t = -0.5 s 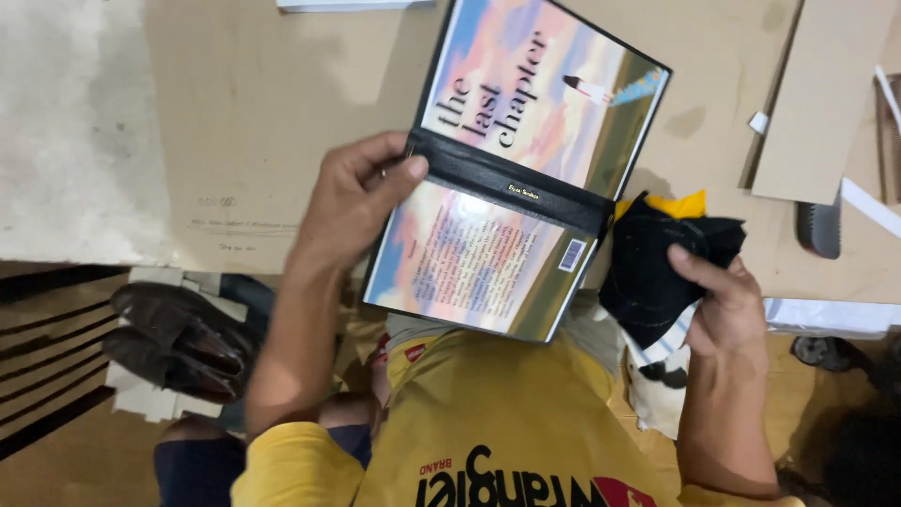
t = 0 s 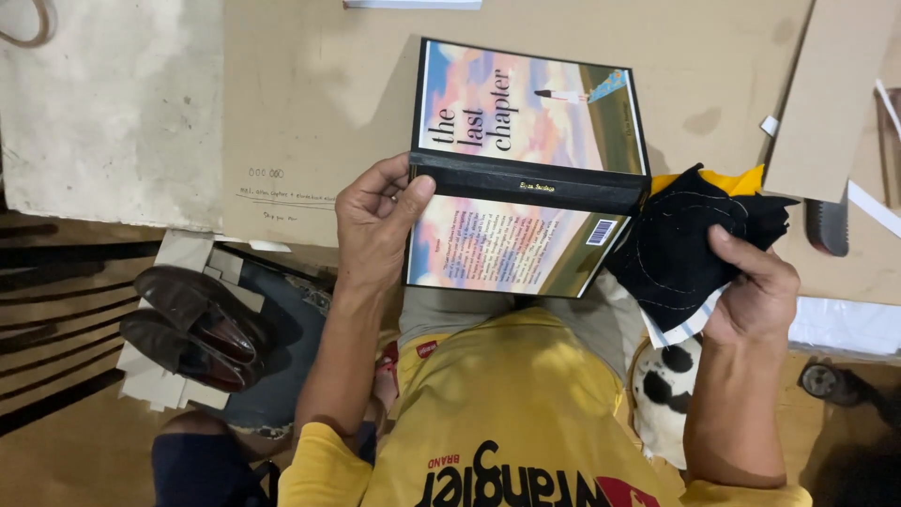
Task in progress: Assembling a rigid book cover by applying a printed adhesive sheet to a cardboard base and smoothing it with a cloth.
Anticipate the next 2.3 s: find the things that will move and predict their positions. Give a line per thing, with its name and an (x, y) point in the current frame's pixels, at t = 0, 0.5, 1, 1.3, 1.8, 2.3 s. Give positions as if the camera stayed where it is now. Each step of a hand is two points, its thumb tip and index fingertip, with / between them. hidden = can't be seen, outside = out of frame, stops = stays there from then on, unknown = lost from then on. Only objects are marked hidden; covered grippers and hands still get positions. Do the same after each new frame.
hardcover book cover titled "the last chapter": (524, 172) (525, 177) (522, 185) (422, 223) (339, 212) (347, 214)
black cloth pad with yellow and white layers: (690, 246) (696, 248) (701, 256) (652, 324) (633, 241) (586, 144)
left hand: (429, 184)/(428, 156) (430, 192)/(428, 160) (426, 200)/(423, 172) (307, 275)/(275, 197) (225, 210)/(181, 181) (256, 230)/(209, 186)
right hand: (715, 233)/(716, 200) (719, 236)/(719, 203) (727, 243)/(728, 210) (703, 308)/(712, 244) (644, 228)/(655, 185) (578, 240)/(630, 187)

